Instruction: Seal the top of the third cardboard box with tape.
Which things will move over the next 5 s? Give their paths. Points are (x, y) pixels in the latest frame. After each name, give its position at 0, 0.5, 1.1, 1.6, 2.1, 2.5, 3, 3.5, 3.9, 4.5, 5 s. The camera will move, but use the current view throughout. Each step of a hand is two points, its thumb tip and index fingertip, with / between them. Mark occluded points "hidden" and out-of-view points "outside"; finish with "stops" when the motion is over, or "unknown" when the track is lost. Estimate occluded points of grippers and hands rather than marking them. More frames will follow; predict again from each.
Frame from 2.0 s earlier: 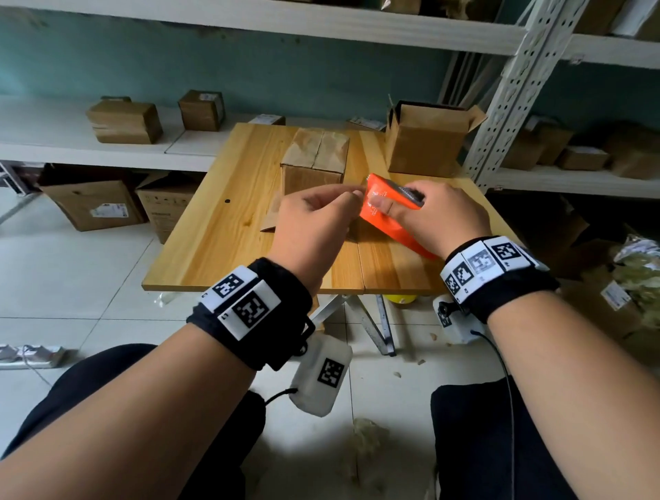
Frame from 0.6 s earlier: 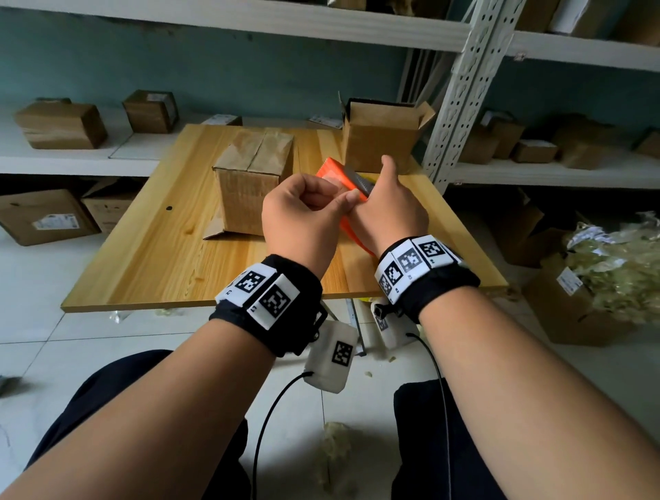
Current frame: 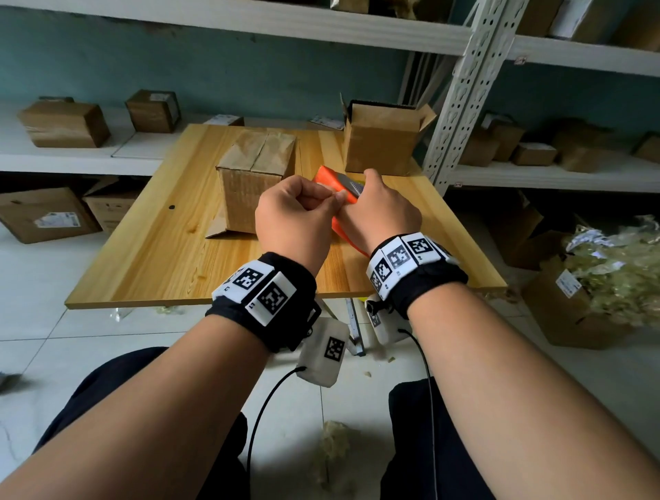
orange tape dispenser with tape roll: (340, 195) (341, 205) (342, 219) (377, 217) stops
strip of clear tape: hidden hidden hidden hidden hidden (291, 206) (278, 198) (254, 198) (248, 190) (219, 187) (232, 175)
left hand: (345, 191)/(331, 199) (379, 215)/(372, 217) (314, 185)/(296, 191) (295, 192)/(280, 191) (284, 194)/(268, 196) (267, 176)/(256, 184) (237, 153)/(249, 185) (224, 171)/(230, 177) (225, 173)/(222, 171) (196, 158)/(183, 157) (208, 154)/(197, 150)

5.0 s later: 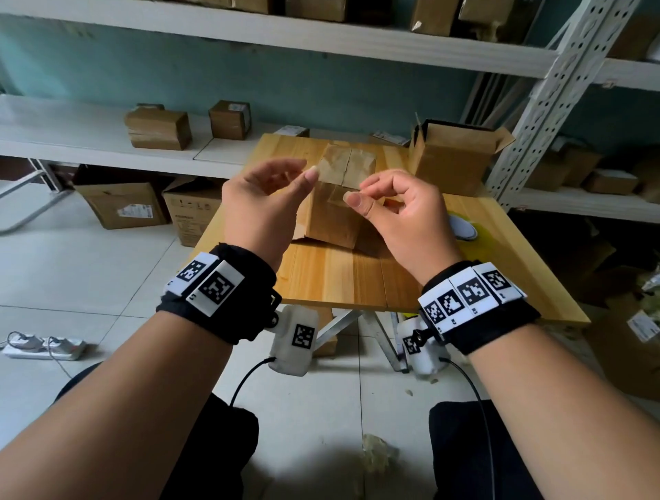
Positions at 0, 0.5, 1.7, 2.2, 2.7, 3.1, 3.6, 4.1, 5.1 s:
strip of clear tape: (332, 189) (337, 188) (345, 194) (347, 188) (350, 191) (355, 190) (355, 191) (354, 197) (353, 200)
left hand: (315, 169)/(305, 165) (316, 177)/(312, 180) (316, 180)/(320, 191) (314, 166)/(317, 183) (319, 175)/(315, 177) (327, 174)/(306, 170) (326, 176)/(320, 189) (327, 182)/(325, 196) (323, 185)/(320, 195)
right hand: (355, 194)/(363, 198) (365, 187)/(375, 181) (373, 187)/(383, 197) (384, 181)/(384, 201) (385, 186)/(385, 190) (388, 186)/(396, 184) (390, 186)/(392, 197) (387, 193)/(391, 199) (387, 191)/(392, 202)

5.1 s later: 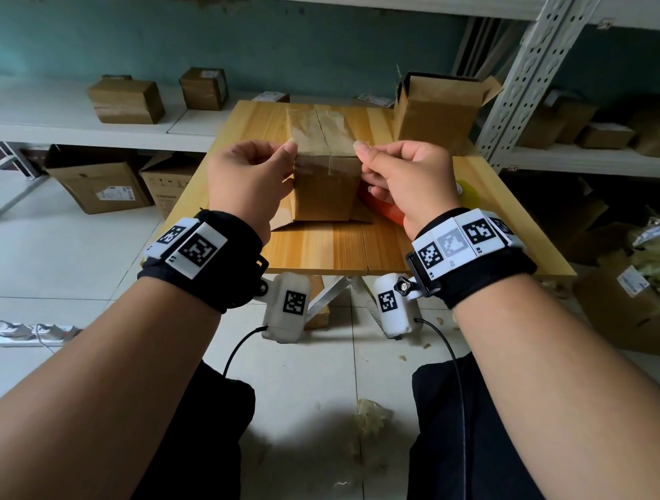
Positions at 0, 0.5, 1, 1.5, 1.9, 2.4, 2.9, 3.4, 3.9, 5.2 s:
strip of clear tape: (326, 158) (325, 158) (323, 159) (321, 168) (321, 171) (321, 170) (328, 163) (319, 170) (320, 173) (322, 166)
left hand: (292, 142)/(289, 154) (291, 143)/(287, 155) (288, 143)/(288, 155) (286, 153)/(283, 161) (288, 160)/(278, 163) (290, 155)/(286, 166) (319, 138)/(290, 160) (310, 153)/(291, 164) (303, 163)/(293, 163) (293, 158)/(302, 163)
right hand: (361, 146)/(369, 158) (361, 146)/(368, 158) (360, 146)/(366, 160) (353, 156)/(362, 170) (352, 155)/(360, 169) (349, 157)/(363, 163) (344, 151)/(348, 163) (329, 149)/(348, 153) (338, 156)/(348, 155) (351, 164)/(350, 152)

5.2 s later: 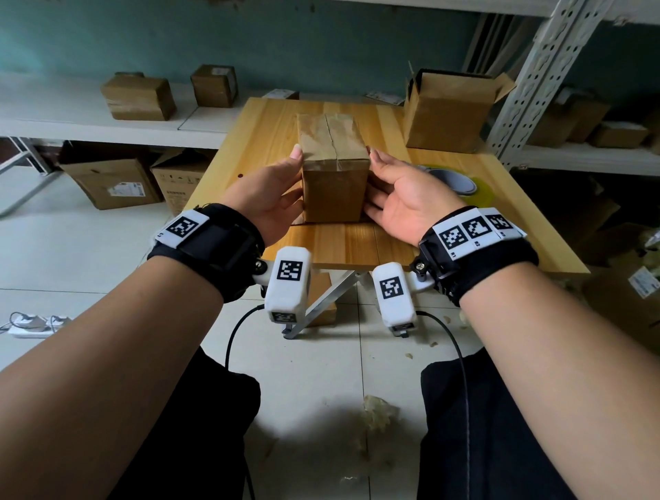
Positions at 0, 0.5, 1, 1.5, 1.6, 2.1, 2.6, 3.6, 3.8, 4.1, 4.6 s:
left hand: (307, 153)/(315, 158) (309, 162)/(315, 158) (307, 144)/(303, 154) (305, 146)/(296, 156) (304, 148)/(295, 158) (304, 147)/(292, 159) (307, 160)/(299, 158) (300, 143)/(305, 169) (298, 142)/(305, 175) (297, 144)/(308, 186) (299, 152)/(310, 184)
right hand: (364, 160)/(363, 148) (368, 156)/(366, 150) (377, 145)/(374, 155) (371, 152)/(370, 158) (373, 152)/(372, 162) (369, 149)/(375, 159) (366, 157)/(374, 164) (363, 153)/(368, 180) (362, 153)/(367, 183) (362, 157)/(366, 185) (358, 158)/(361, 185)

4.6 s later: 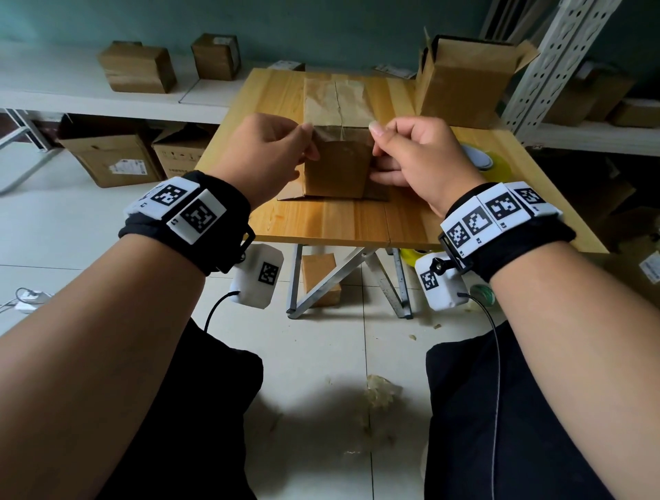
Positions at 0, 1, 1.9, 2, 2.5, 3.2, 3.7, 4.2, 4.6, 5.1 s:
small taped cardboard box: (338, 139) (337, 143) (340, 143) (340, 143) (341, 141) (339, 141) (341, 134) (333, 140) (321, 153) (322, 156)
strip of clear tape: (341, 132) (340, 144) (341, 141) (342, 141) (342, 142) (339, 140) (353, 116) (354, 132) (354, 129) (360, 132)
left hand: (309, 119)/(319, 154) (307, 137)/(313, 167) (318, 138)/(314, 161) (320, 138)/(311, 163) (315, 146)/(304, 150) (310, 136)/(305, 113) (323, 106)/(298, 109) (335, 131)/(269, 101) (334, 118)/(281, 119) (340, 123)/(277, 119)
right hand: (371, 127)/(373, 155) (373, 147)/(374, 164) (372, 141)/(379, 155) (371, 141)/(379, 156) (374, 141)/(394, 125) (369, 142)/(372, 117) (385, 111)/(379, 91) (387, 109)/(375, 94) (386, 98)/(366, 99) (391, 107)/(376, 103)

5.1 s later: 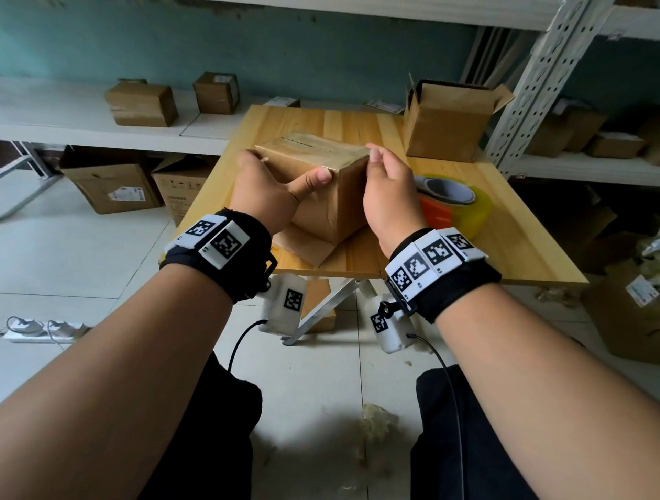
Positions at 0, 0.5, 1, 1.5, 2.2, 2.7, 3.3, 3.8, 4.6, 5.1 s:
small taped cardboard box: (315, 193) (325, 186) (335, 186) (343, 182) (318, 165) (309, 152) (326, 173) (326, 185) (336, 181) (328, 187)
left hand: (331, 165)/(273, 158) (311, 141)/(294, 161) (348, 129)/(323, 150) (333, 118)/(328, 142) (275, 96)/(298, 154) (260, 87)/(277, 148) (289, 116)/(290, 120) (331, 127)/(304, 137) (303, 124)/(315, 144) (352, 147)/(304, 135)
right hand: (378, 149)/(365, 145) (346, 136)/(355, 140) (341, 145)/(371, 118) (356, 130)/(377, 120) (367, 128)/(364, 121) (363, 129)/(356, 126) (372, 128)/(354, 153) (357, 122)/(382, 120) (393, 121)/(367, 147) (339, 162)/(341, 143)

